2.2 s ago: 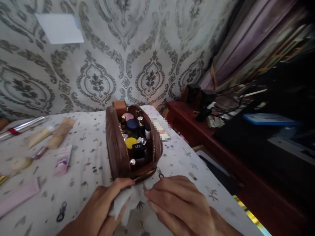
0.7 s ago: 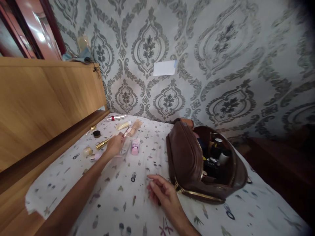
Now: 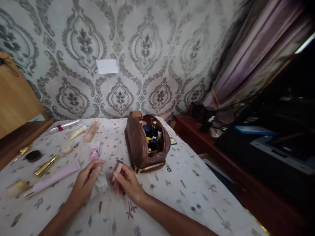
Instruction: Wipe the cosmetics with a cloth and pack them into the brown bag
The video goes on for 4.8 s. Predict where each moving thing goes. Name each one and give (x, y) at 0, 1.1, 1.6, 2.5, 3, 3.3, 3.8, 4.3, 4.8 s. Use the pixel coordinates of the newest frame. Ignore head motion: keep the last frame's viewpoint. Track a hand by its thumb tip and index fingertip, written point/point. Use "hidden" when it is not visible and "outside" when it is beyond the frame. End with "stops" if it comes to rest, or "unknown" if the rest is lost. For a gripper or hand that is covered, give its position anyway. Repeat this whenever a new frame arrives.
white cloth: (100, 182) hidden hidden (104, 180) (108, 190) (110, 190) (108, 183) (118, 187) (132, 183)
small pink lip gloss tube: (117, 173) hidden hidden (115, 168) (121, 171) (124, 171) (122, 169) (133, 168) (160, 150)

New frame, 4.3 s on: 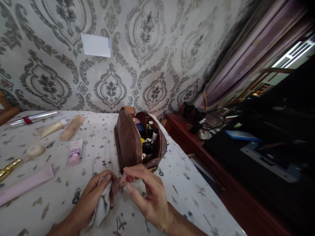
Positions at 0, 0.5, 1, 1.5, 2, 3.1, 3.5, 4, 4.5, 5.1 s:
white cloth: (102, 206) (120, 198) (147, 176) hidden hidden hidden hidden hidden (132, 186) (71, 178)
small pink lip gloss tube: (123, 181) (160, 161) (169, 158) (161, 147) (158, 147) hidden hidden hidden hidden hidden
left hand: (114, 173)/(114, 184) (125, 188)/(132, 179) (143, 171)/(150, 165) (139, 175)/(152, 168) (140, 175)/(151, 169) (139, 178)/(151, 170) (139, 178)/(151, 169) (137, 178)/(150, 169) (136, 176)/(142, 173) (82, 170)/(78, 177)
right hand: (129, 184)/(125, 173) (171, 156)/(168, 145) (182, 155)/(181, 145) (168, 146)/(167, 138) (160, 144)/(154, 139) (154, 147)/(152, 149) (156, 145)/(149, 144) (153, 149)/(142, 147) (162, 147)/(153, 141) (107, 234)/outside

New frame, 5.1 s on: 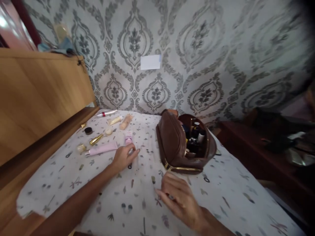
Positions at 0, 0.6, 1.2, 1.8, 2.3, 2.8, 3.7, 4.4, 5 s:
white cloth: (131, 151) hidden hidden hidden (134, 166) (131, 160) (132, 161) (133, 156) (136, 163)
gold lipstick tube: (96, 139) (100, 139) (143, 162) (133, 164) (135, 167) (144, 160) (144, 163) (143, 158) (144, 160)
left hand: (138, 148)/(134, 153) (99, 139)/(96, 140) (145, 164)/(144, 164) unknown
right hand: (159, 185)/(169, 202) (132, 170)/(136, 178) (142, 176)/(136, 161) (139, 180)/(141, 177) (139, 178)/(144, 177) (144, 165)/(144, 167) (144, 164)/(144, 173) (145, 163)/(143, 170) (143, 166)/(143, 174)

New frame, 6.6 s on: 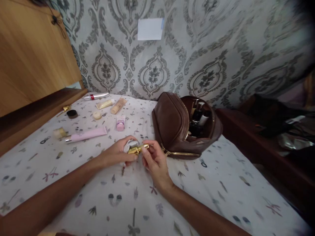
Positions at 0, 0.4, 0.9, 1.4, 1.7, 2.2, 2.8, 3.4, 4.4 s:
white cloth: (129, 146) (133, 153) (132, 150) (128, 147) (129, 138) (129, 150) (123, 142) (127, 144) (135, 148)
gold lipstick tube: (138, 149) (141, 152) (142, 152) (145, 144) (144, 141) (144, 143) (143, 142) (145, 141) (150, 145)
left hand: (139, 156)/(138, 143) (136, 156)/(138, 154) (135, 155)/(136, 140) (131, 137)/(131, 125) (132, 141)/(131, 123) (138, 148)/(138, 138) (132, 137)/(129, 130) (133, 136)/(131, 131) (135, 137)/(138, 142)
right hand: (142, 146)/(142, 145) (143, 145)/(143, 149) (154, 141)/(148, 147) (155, 141)/(150, 144) (154, 140)/(151, 143) (150, 141)/(146, 143) (150, 141)/(147, 144) (151, 140)/(149, 143) (146, 144)/(143, 143)

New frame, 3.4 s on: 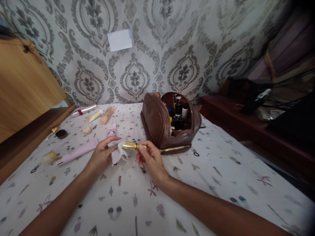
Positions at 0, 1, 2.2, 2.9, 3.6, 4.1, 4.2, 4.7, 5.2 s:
white cloth: (118, 153) (126, 155) (127, 156) (120, 153) (118, 160) (118, 157) (120, 152) (119, 156) (125, 154)
gold lipstick tube: (134, 146) (138, 149) (139, 147) (138, 149) (129, 154) (128, 153) (130, 150) (126, 151) (130, 144)
left hand: (121, 144)/(120, 139) (123, 145)/(129, 148) (127, 151)/(129, 149) (119, 143)/(120, 145) (125, 148)/(126, 147) (122, 144)/(124, 138) (119, 143)/(122, 135) (126, 151)/(125, 143) (127, 158)/(129, 140)
right hand: (139, 143)/(139, 146) (133, 150)/(133, 148) (134, 148)/(134, 151) (142, 140)/(137, 146) (126, 156)/(132, 155) (130, 152)/(129, 149) (132, 149)/(131, 146) (127, 157)/(128, 153) (133, 149)/(135, 144)

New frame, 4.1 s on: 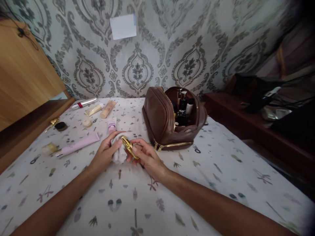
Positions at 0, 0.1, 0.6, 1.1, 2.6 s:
white cloth: (119, 151) (121, 146) (120, 150) (126, 148) (122, 153)
gold lipstick tube: (129, 147) (131, 144) (127, 145) (131, 139) (123, 144)
left hand: (123, 139)/(125, 133) (121, 137)/(123, 129) (127, 145)/(126, 137) (128, 152)/(131, 135) (129, 143)/(129, 142)
right hand: (132, 146)/(131, 144) (134, 144)/(133, 140) (129, 151)/(130, 147) (135, 144)/(136, 138) (125, 158)/(131, 151)

